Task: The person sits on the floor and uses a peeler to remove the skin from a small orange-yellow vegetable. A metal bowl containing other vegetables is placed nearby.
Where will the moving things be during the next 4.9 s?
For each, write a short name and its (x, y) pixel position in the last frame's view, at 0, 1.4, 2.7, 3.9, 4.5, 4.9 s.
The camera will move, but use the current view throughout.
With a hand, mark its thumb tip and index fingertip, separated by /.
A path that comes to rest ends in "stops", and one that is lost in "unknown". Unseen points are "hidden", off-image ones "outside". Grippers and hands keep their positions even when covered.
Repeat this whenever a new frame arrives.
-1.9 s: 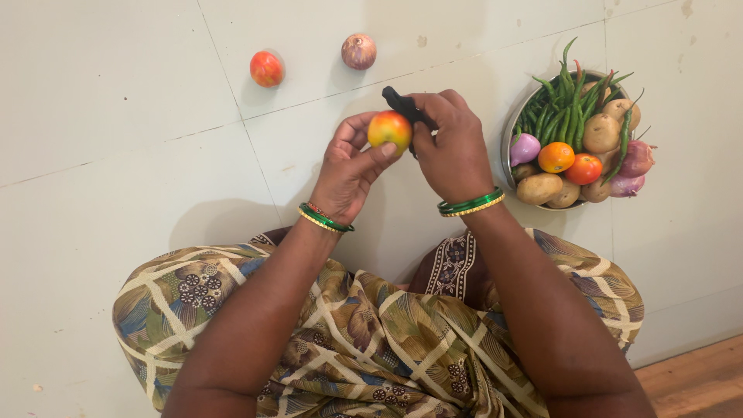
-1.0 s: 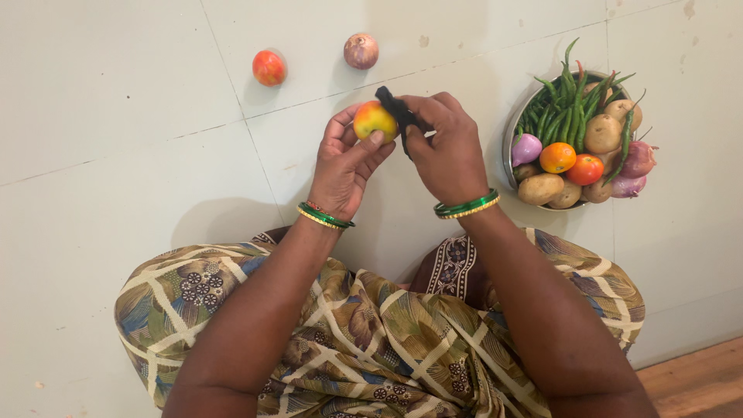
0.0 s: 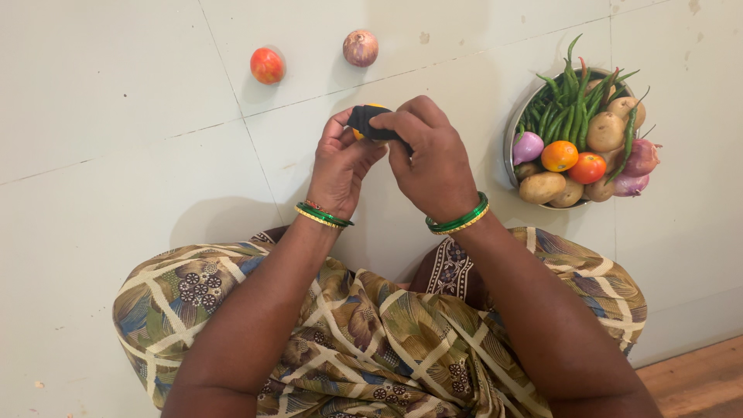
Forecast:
yellow-red tomato: (370, 123) (361, 114) (370, 125) (369, 120) (371, 126) (390, 134)
black cloth-like peeler: (375, 123) (373, 129) (384, 113) (375, 119) (378, 116) (403, 109)
left hand: (375, 136)/(363, 109) (344, 118)/(346, 109) (368, 128)/(358, 106) (367, 128)/(359, 103) (370, 131)/(362, 106) (384, 148)/(383, 109)
right hand: (395, 140)/(379, 123) (397, 141)/(381, 123) (403, 132)/(392, 109) (396, 138)/(382, 116) (400, 133)/(383, 112) (420, 119)/(405, 99)

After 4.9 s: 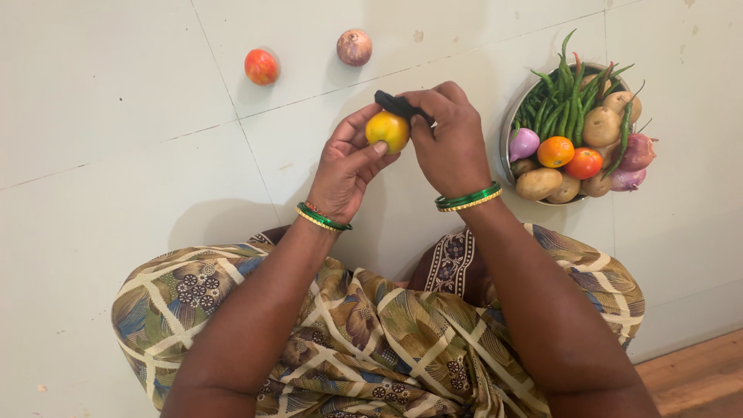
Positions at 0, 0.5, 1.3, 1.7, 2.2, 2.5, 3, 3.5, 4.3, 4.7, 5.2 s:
yellow-red tomato: (388, 132) (380, 129) (386, 132) (370, 117) (372, 124) (384, 132) (370, 117) (372, 124) (376, 128) (382, 133) (391, 134)
black cloth-like peeler: (401, 107) (385, 109) (395, 109) (374, 118) (383, 111) (388, 109) (372, 117) (374, 119) (374, 123) (379, 120) (392, 109)
left hand: (382, 147)/(380, 108) (378, 141)/(373, 106) (380, 143)/(379, 108) (369, 129)/(361, 96) (368, 130)/(364, 101) (378, 142)/(376, 107) (367, 131)/(359, 97) (376, 136)/(366, 102) (377, 141)/(370, 107) (383, 145)/(378, 114) (394, 152)/(388, 116)
right hand: (418, 117)/(403, 97) (408, 123)/(391, 102) (416, 121)/(400, 98) (399, 134)/(382, 114) (406, 127)/(390, 105) (412, 123)/(396, 100) (397, 134)/(381, 114) (400, 135)/(382, 116) (401, 135)/(381, 118) (405, 134)/(387, 116) (418, 119)/(400, 101)

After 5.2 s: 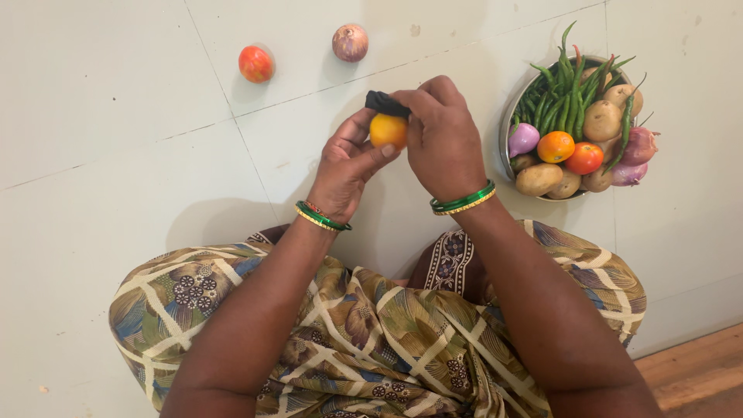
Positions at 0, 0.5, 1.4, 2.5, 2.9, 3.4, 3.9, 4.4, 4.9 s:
yellow-red tomato: (389, 130) (389, 131) (371, 127) (386, 126) (379, 126) (372, 125) (369, 123) (377, 125) (383, 128)
black cloth-like peeler: (389, 104) (393, 104) (372, 114) (395, 102) (384, 108) (374, 114) (376, 111) (382, 106) (390, 103)
left hand: (391, 149)/(385, 111) (390, 150)/(385, 110) (381, 137)/(369, 109) (390, 146)/(378, 104) (386, 140)/(375, 108) (380, 136)/(367, 111) (379, 134)/(364, 104) (383, 138)/(365, 106) (390, 145)/(374, 107)
right hand: (415, 114)/(397, 96) (417, 115)/(399, 95) (397, 130)/(382, 109) (419, 115)/(400, 93) (410, 124)/(392, 101) (401, 130)/(384, 112) (400, 129)/(385, 106) (408, 123)/(392, 101) (414, 119)/(399, 97)

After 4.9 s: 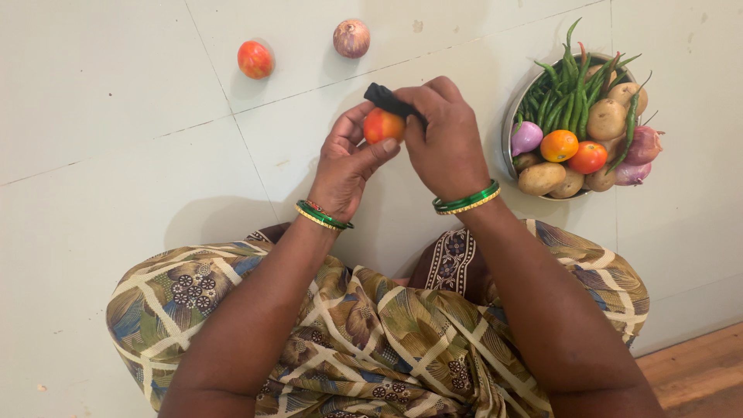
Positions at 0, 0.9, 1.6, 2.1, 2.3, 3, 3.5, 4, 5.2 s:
left hand: (390, 143)/(374, 104) (378, 132)/(360, 103) (388, 140)/(371, 104) (383, 134)/(363, 101) (388, 140)/(375, 102) (378, 131)/(364, 102) (389, 136)/(380, 107) (395, 144)/(384, 114) (378, 128)/(365, 101)

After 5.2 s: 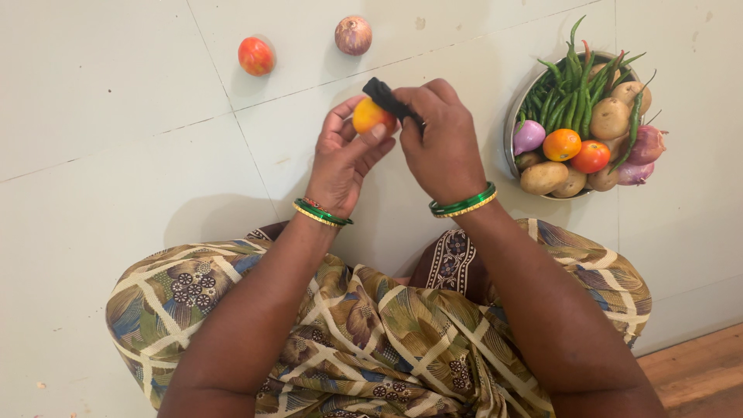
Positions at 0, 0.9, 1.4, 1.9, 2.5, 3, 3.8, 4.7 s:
yellow-red tomato: (374, 117) (372, 121) (365, 120) (355, 113) (358, 117) (359, 114) (383, 128) (363, 115)
black cloth-like peeler: (388, 100) (386, 100) (379, 105) (374, 106) (370, 107) (366, 114) (387, 103) (372, 108)
left hand: (377, 128)/(364, 101) (354, 117)/(358, 105) (355, 118)/(349, 108) (357, 115)/(344, 89) (345, 112)/(343, 94) (340, 112)/(344, 91) (375, 128)/(371, 103) (350, 112)/(349, 97)
right hand: (410, 120)/(397, 95) (408, 118)/(394, 93) (405, 122)/(394, 101) (397, 128)/(387, 108) (393, 131)/(384, 108) (388, 138)/(377, 114) (407, 120)/(396, 99) (390, 132)/(381, 109)

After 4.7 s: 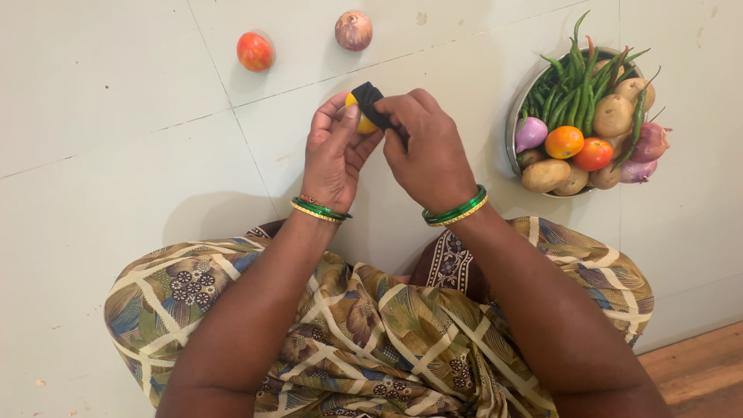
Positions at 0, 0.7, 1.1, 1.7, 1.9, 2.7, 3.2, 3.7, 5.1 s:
yellow-red tomato: (363, 113) (374, 119) (373, 116) (368, 117) (378, 120) (380, 114) (386, 115) (383, 113) (369, 111)
black cloth-like peeler: (373, 106) (380, 100) (379, 101) (374, 103) (386, 97) (390, 90) (398, 86) (395, 88) (380, 95)
left hand: (351, 110)/(350, 94) (366, 119)/(362, 96) (369, 121)/(361, 92) (365, 116)/(360, 90) (374, 121)/(370, 91) (375, 121)/(367, 89) (379, 128)/(374, 90) (375, 123)/(371, 89) (369, 115)/(359, 92)
right hand: (391, 130)/(382, 106) (396, 125)/(390, 100) (398, 124)/(390, 100) (394, 128)/(385, 104) (408, 116)/(398, 93) (411, 112)/(402, 89) (418, 105)/(410, 82) (418, 107)/(408, 84) (401, 120)/(392, 95)

